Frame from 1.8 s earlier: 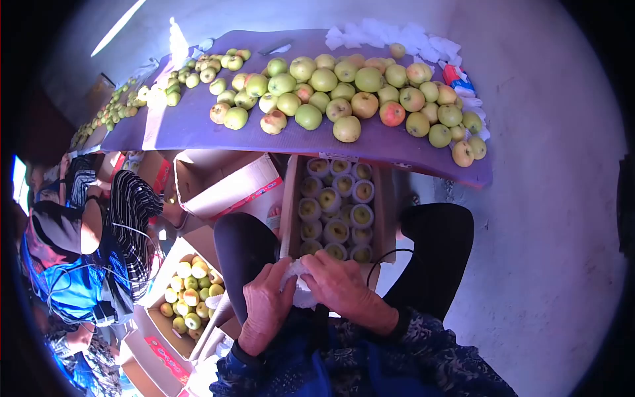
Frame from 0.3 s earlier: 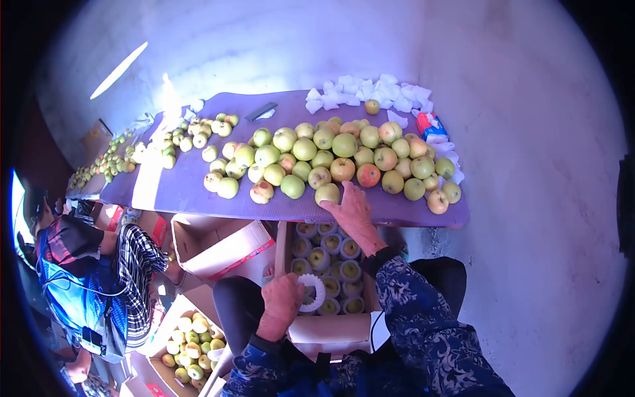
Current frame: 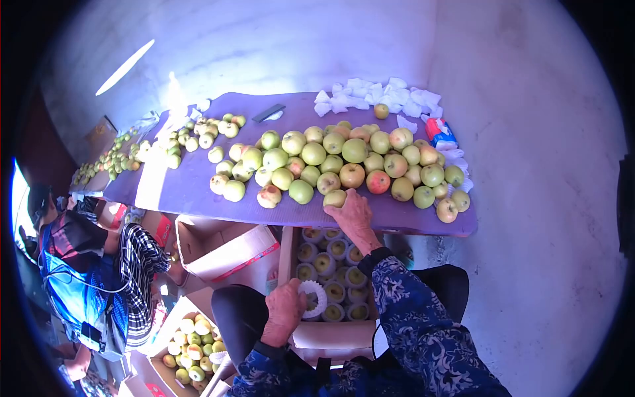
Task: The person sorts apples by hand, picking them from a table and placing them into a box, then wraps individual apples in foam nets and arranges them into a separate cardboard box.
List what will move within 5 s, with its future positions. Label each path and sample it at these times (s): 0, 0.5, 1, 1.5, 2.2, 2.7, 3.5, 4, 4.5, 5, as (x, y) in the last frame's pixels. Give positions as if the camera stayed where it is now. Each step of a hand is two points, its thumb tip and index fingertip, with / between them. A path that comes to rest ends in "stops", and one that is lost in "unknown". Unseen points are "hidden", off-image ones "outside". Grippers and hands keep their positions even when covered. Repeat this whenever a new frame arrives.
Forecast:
white foam net: (312, 299) (294, 290) (298, 302) (301, 311) (289, 313) (292, 317) (303, 320) (308, 321) (302, 329) (343, 269)
yellow-green apple: (335, 200) (326, 267) (310, 315) (312, 315) (289, 315) (291, 318) (303, 325) (308, 324) (301, 334) (343, 269)
left hand: (304, 293)/(296, 289) (281, 284)/(273, 282) (294, 302)/(287, 299) (297, 313)/(294, 313) (285, 319)/(276, 300) (287, 322)/(278, 303) (284, 319)/(286, 310) (303, 324)/(294, 309) (307, 335)/(289, 316) (234, 280)/(243, 271)
right hand: (326, 211)/(346, 197) (326, 285)/(333, 248) (316, 330)/(312, 300) (317, 326)/(312, 301) (308, 324)/(310, 299) (312, 316)/(307, 303) (306, 336)/(305, 310) (309, 335)/(310, 311) (303, 346)/(302, 321) (344, 274)/(344, 262)

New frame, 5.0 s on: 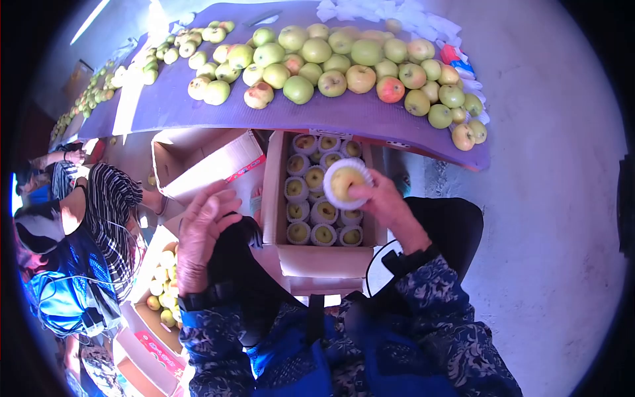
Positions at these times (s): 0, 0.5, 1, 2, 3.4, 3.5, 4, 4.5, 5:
white foam net: (348, 184) (315, 210) (295, 215) (295, 212) (295, 225) (296, 231) stops
yellow-green apple: (347, 184) (315, 210) (295, 215) (295, 212) (295, 225) (296, 231) stops
left hand: (210, 198)/(223, 185) (176, 212)/(203, 186) (171, 210)/(198, 186) (175, 207)/(200, 183) (172, 206)/(195, 180) (173, 205)/(196, 179) (174, 204)/(198, 178) stops
right hand: (350, 189)/(348, 175) (315, 210)/(318, 205) (294, 215)/(300, 208) (294, 213)/(301, 200) (297, 227)/(300, 215) (298, 230)/(302, 221) (296, 236)/(301, 227) (298, 240)/(295, 223) (297, 235)/(294, 213)

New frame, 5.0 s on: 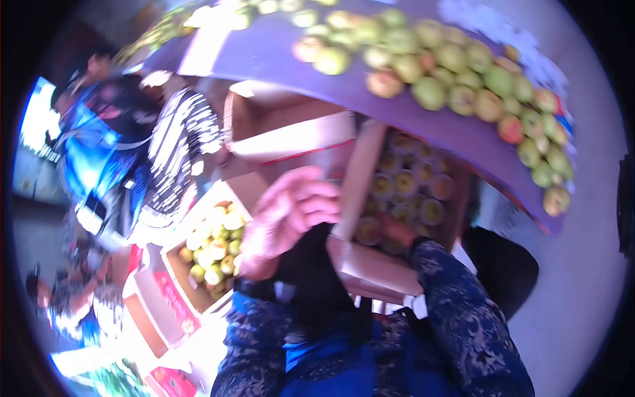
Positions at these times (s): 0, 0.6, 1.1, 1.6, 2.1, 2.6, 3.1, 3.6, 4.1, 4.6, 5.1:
white foam net: hidden (227, 275) (227, 275) (233, 271) (198, 320) (218, 316) (243, 295) (228, 305) (255, 285) (351, 316) (388, 340)
green apple: hidden (211, 277) (211, 277) (211, 277) (211, 277) (211, 277) (205, 281) (197, 287) (183, 296) (334, 301) (364, 320)
left hand: (282, 194)/(317, 169) (224, 244)/(240, 218) (206, 287)/(208, 288) (243, 262)/(237, 260) (229, 296)/(217, 281) (244, 315)/(229, 301) (215, 272)/(198, 269) (219, 267)/(212, 268) (194, 317)/(177, 278) (343, 323)/(320, 283) (362, 343)/(364, 301)
right hand: (370, 237)/(372, 212) (382, 241)/(380, 221) (375, 259)/(370, 242) (370, 264)/(366, 247) (249, 317)/(221, 291) (258, 304)/(234, 284) (274, 277)/(267, 262) (262, 288)/(260, 270) (290, 251)/(289, 241) (356, 275)/(359, 265) (371, 288)/(372, 275)

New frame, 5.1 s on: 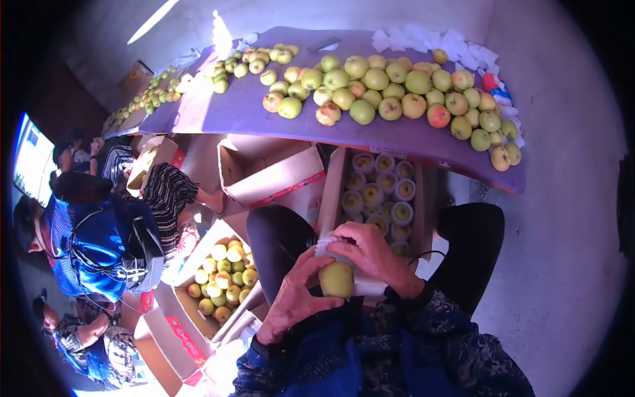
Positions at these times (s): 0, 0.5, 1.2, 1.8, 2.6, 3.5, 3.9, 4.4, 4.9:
white foam net: (330, 249) (325, 242) (333, 236) (337, 253) (343, 271) (329, 262) (335, 259) (345, 256) (349, 261)
green apple: (336, 280) (325, 259) (337, 244) (339, 255) (343, 273) (329, 264) (334, 263) (345, 257) (350, 261)
left hand: (340, 301)/(332, 262) (336, 274)/(314, 249) (327, 259)/(321, 243) (324, 261)/(320, 245) (342, 280)/(341, 257) (331, 273)/(319, 242) (335, 274)/(330, 245) (325, 261)/(321, 252) (331, 267)/(330, 262)
right hand: (332, 247)/(332, 238) (344, 256)/(342, 241) (338, 261)/(344, 229) (344, 264)/(344, 234) (347, 281)/(335, 239) (353, 259)/(353, 252) (339, 277)/(341, 241) (346, 268)/(349, 240) (348, 267)/(351, 244)

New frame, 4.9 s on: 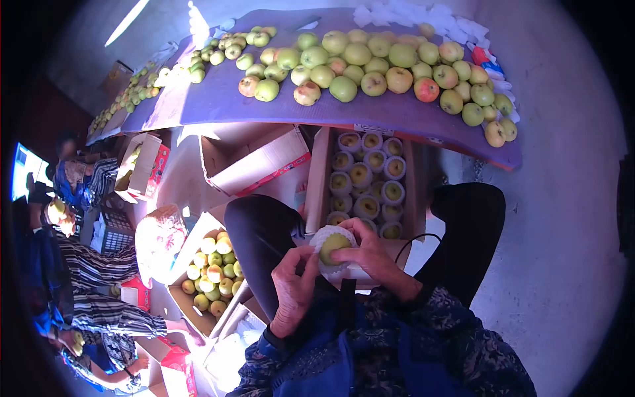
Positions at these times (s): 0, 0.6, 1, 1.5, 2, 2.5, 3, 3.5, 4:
white foam net: (333, 249) (332, 252) (331, 262) (328, 269) (360, 189) (349, 202) (346, 206) (340, 205) (340, 205)
green apple: (334, 249) (333, 255) (332, 265) (329, 270) (360, 189) (349, 202) (346, 206) (340, 205) (340, 205)
left hand: (315, 256)/(314, 251) (301, 250)/(304, 244) (309, 249)/(317, 244) (290, 249)/(299, 239) (239, 228)/(248, 220) (274, 230)/(279, 223) (358, 230)/(344, 228) stops
right hand: (333, 256)/(336, 230) (333, 259)/(332, 234) (335, 272)/(329, 236) (333, 276)/(324, 252) (361, 185)/(366, 179) (349, 199)/(356, 194) (346, 202)/(350, 202) (337, 202)/(344, 202) (338, 202)/(349, 201)

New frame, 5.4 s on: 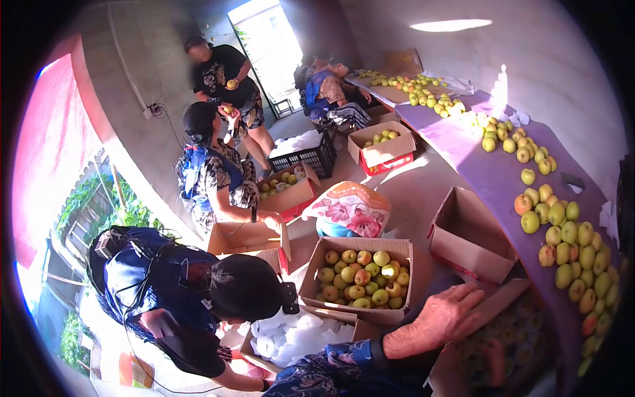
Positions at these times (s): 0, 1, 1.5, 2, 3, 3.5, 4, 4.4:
red-yellow apple: (362, 277) (362, 277) (362, 277) (363, 276) (368, 269) (456, 341) (452, 356) (462, 348)
left hand: (475, 316)/(480, 291) (349, 290)/(348, 294) (374, 288)/(375, 279) (362, 278)/(362, 262) (372, 279)/(369, 256) (430, 353)/(436, 338) (373, 326)/(376, 314) (327, 336)/(327, 330)
right hand: (481, 350)/(485, 344) (452, 363)/(447, 356) (448, 361)/(450, 352) (450, 356)/(452, 349) (463, 355)/(468, 347) (471, 331)/(457, 324) (465, 350)/(451, 335) (472, 350)/(468, 328)

